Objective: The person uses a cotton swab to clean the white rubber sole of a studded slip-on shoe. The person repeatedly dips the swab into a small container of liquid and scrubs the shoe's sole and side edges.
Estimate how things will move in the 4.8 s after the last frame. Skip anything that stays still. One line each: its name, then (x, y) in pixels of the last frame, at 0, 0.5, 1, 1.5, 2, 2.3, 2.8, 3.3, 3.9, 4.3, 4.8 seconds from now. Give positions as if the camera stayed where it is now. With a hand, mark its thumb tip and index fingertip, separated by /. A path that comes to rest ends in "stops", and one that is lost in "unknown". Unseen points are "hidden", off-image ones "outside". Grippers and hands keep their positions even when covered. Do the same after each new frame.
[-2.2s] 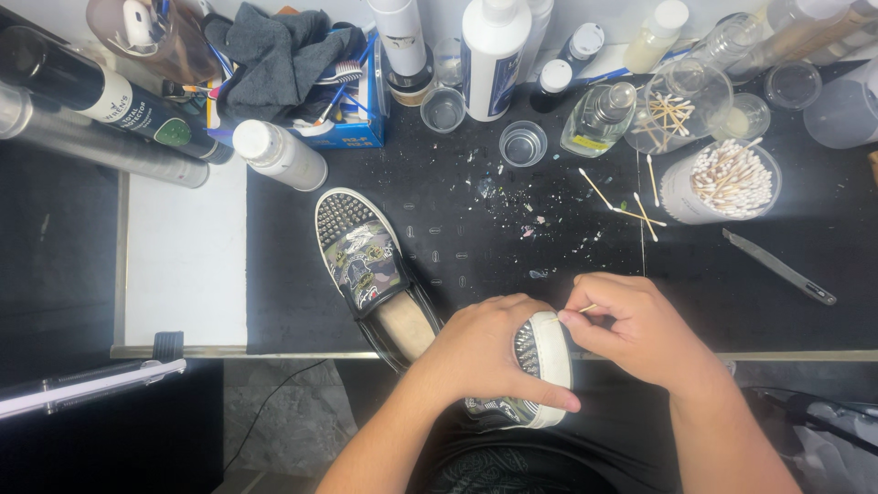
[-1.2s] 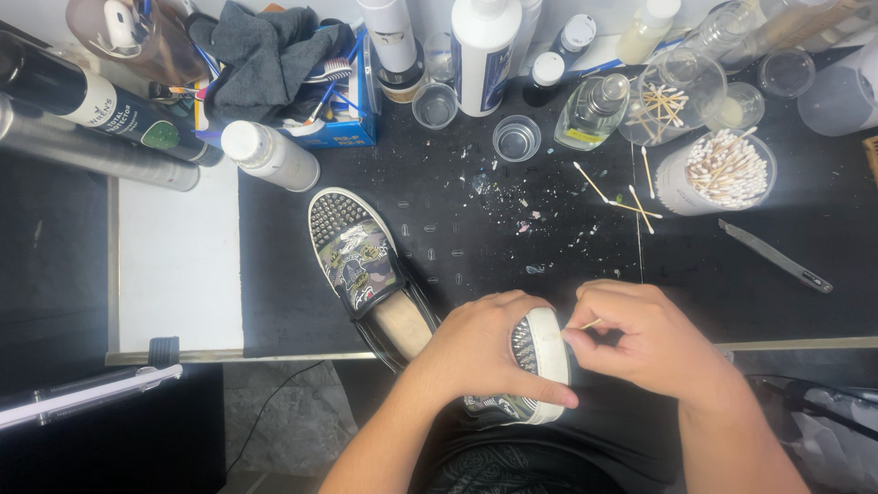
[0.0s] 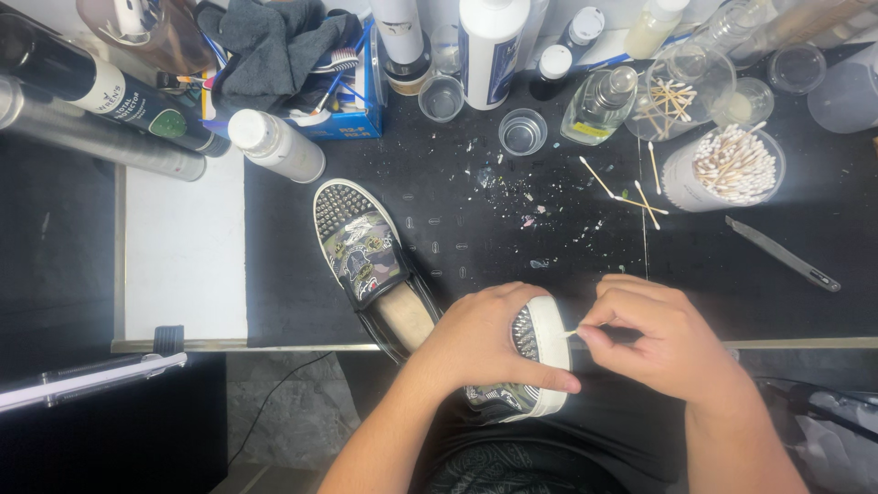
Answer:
wooden cotton swab: (583, 331) (604, 225) (541, 139) (535, 135) (541, 143) (583, 223) (600, 329) (594, 336) (599, 334) (591, 313) (595, 312)
right hand: (585, 334)/(596, 330) (594, 225)/(601, 218) (540, 144)/(547, 139) (533, 138)/(539, 134) (543, 147)/(550, 146) (601, 222)/(596, 219) (607, 332)/(604, 321) (593, 346)/(600, 330) (585, 345)/(585, 334) (586, 321)/(587, 312) (587, 318)/(588, 308)

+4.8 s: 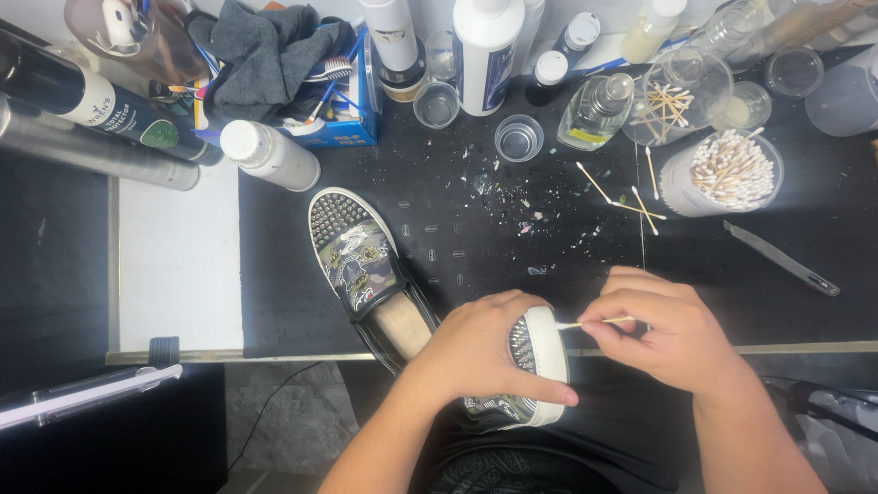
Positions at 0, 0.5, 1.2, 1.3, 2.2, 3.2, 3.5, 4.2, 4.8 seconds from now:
wooden cotton swab: (594, 322) (589, 318) (583, 305) (583, 311) (585, 316) (577, 303) (587, 310) (606, 257) (626, 200)
left hand: (568, 405)/(543, 312) (569, 404)/(546, 313) (569, 404)/(547, 314) (570, 404)/(550, 315) (568, 405)/(546, 314) (568, 408)/(546, 315) (570, 405)/(543, 294) (551, 388)/(552, 305) (549, 382)/(548, 303)
right hand: (587, 329)/(587, 319) (580, 323)/(580, 314) (579, 317)/(577, 306) (578, 318)/(578, 308) (576, 324)/(576, 314) (573, 316)/(573, 305) (577, 319)/(578, 310) (687, 144)/(739, 83) (573, 413)/(588, 408)

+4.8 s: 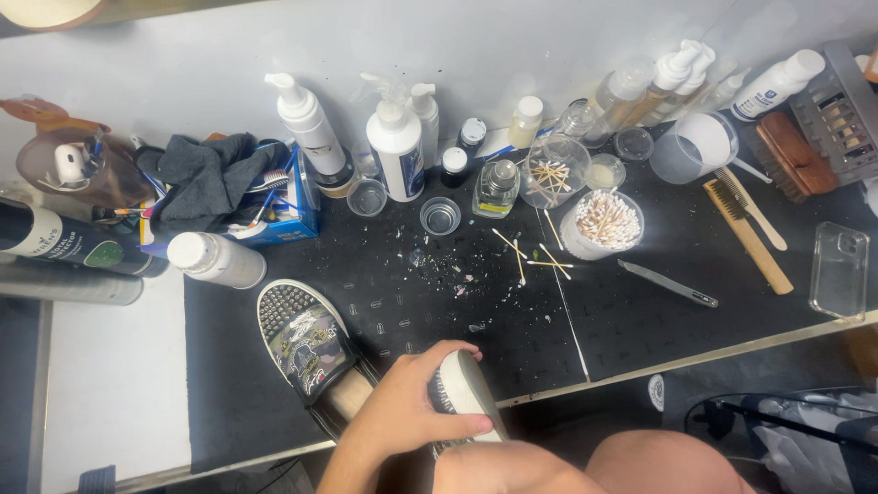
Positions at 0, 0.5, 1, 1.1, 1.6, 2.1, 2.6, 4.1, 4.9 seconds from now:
studded camouflage slip-on shoe: (461, 408) (463, 421) (464, 419) (465, 418) (467, 415) (466, 412) (464, 418) (498, 439) (468, 435)
wooden cotton swab: (556, 261) (556, 261) (556, 261) (556, 261) (556, 261) (556, 261) (545, 262) (480, 265) (454, 244)
left hand: (484, 427)/(476, 356) (482, 422)/(472, 353) (486, 423)/(474, 352) (486, 424)/(475, 353) (488, 425)/(479, 351) (485, 425)/(478, 350) (484, 428)/(476, 354) (542, 454)/(502, 384) (490, 441)/(474, 374)

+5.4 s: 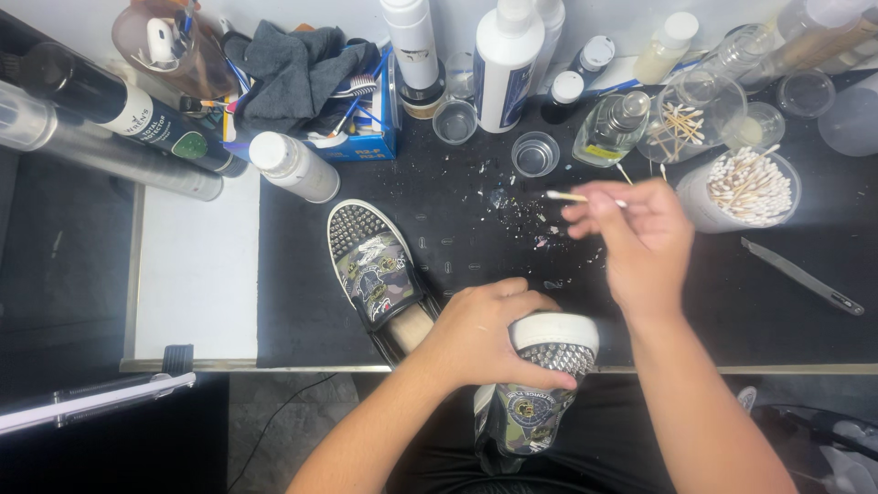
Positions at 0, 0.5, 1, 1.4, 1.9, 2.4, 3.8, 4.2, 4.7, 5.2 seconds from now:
wooden cotton swab: (586, 199) (609, 332) (606, 326) (599, 334) (625, 327) (656, 296) (595, 332) (593, 322) (589, 318) (586, 317)
left hand: (569, 390)/(554, 317) (573, 396)/(556, 332) (572, 395)/(552, 333) stops
right hand: (597, 199)/(606, 200) (622, 335)/(630, 326) (621, 331)/(628, 326) (603, 343)/(611, 338) (638, 330)/(635, 323) (671, 300)/(651, 304) (596, 341)/(597, 326) (594, 334)/(592, 320) stops

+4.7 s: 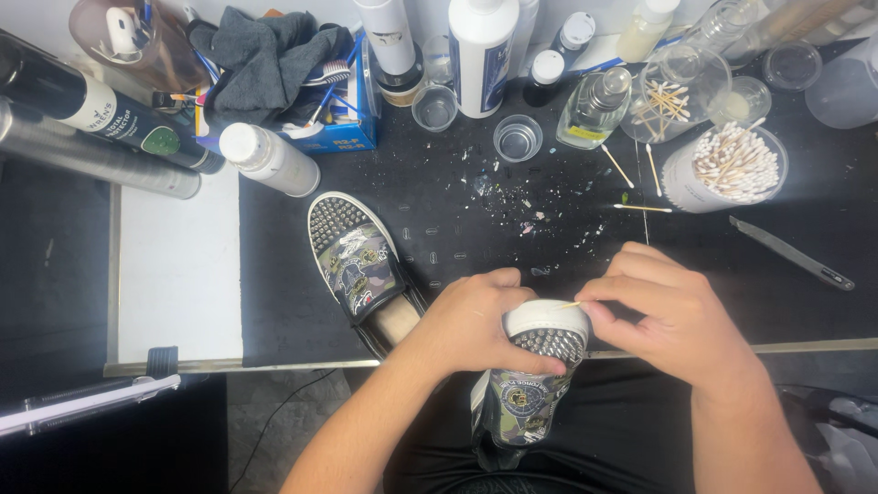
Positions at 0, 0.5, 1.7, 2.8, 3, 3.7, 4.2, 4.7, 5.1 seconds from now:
wooden cotton swab: (576, 303) (573, 303) (556, 300) (576, 304) (563, 315) (564, 307) (563, 307) (569, 305) (554, 313)
right hand: (583, 319)/(580, 304) (580, 316)/(577, 302) (568, 308)/(565, 294) (578, 314)/(575, 299) (575, 317)/(572, 302) (576, 310)/(573, 295) (575, 312)/(573, 296) (577, 311)/(579, 296) (576, 327)/(564, 308)

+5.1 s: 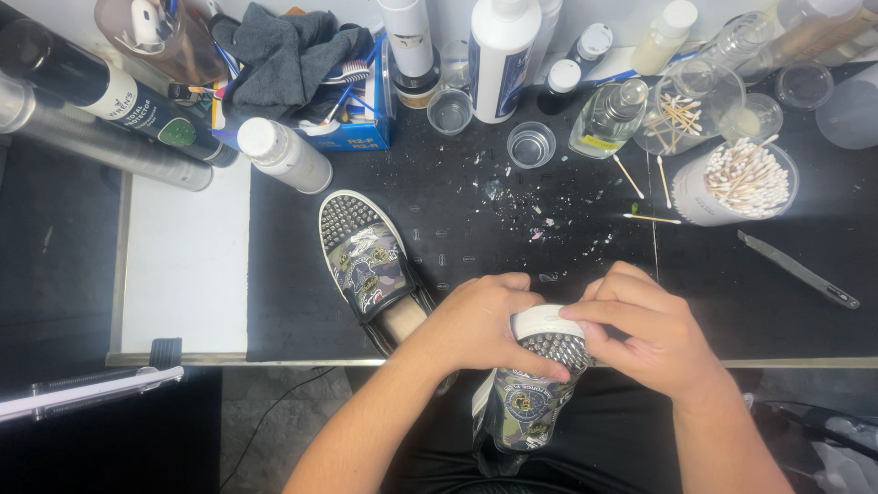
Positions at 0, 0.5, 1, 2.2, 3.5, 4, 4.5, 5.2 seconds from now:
wooden cotton swab: (564, 316) (583, 311) (585, 317) (586, 328) (576, 313) (584, 313) (572, 315) (588, 311)
left hand: (558, 386)/(545, 328) (563, 380)/(567, 309) (558, 382)/(563, 323) stops
right hand: (585, 329)/(574, 310) (595, 327)/(587, 307) (602, 327)/(594, 310) (599, 334)/(591, 316) (590, 329)/(586, 309) (596, 326)/(590, 307) (593, 327)/(585, 307) (597, 319)/(595, 303)

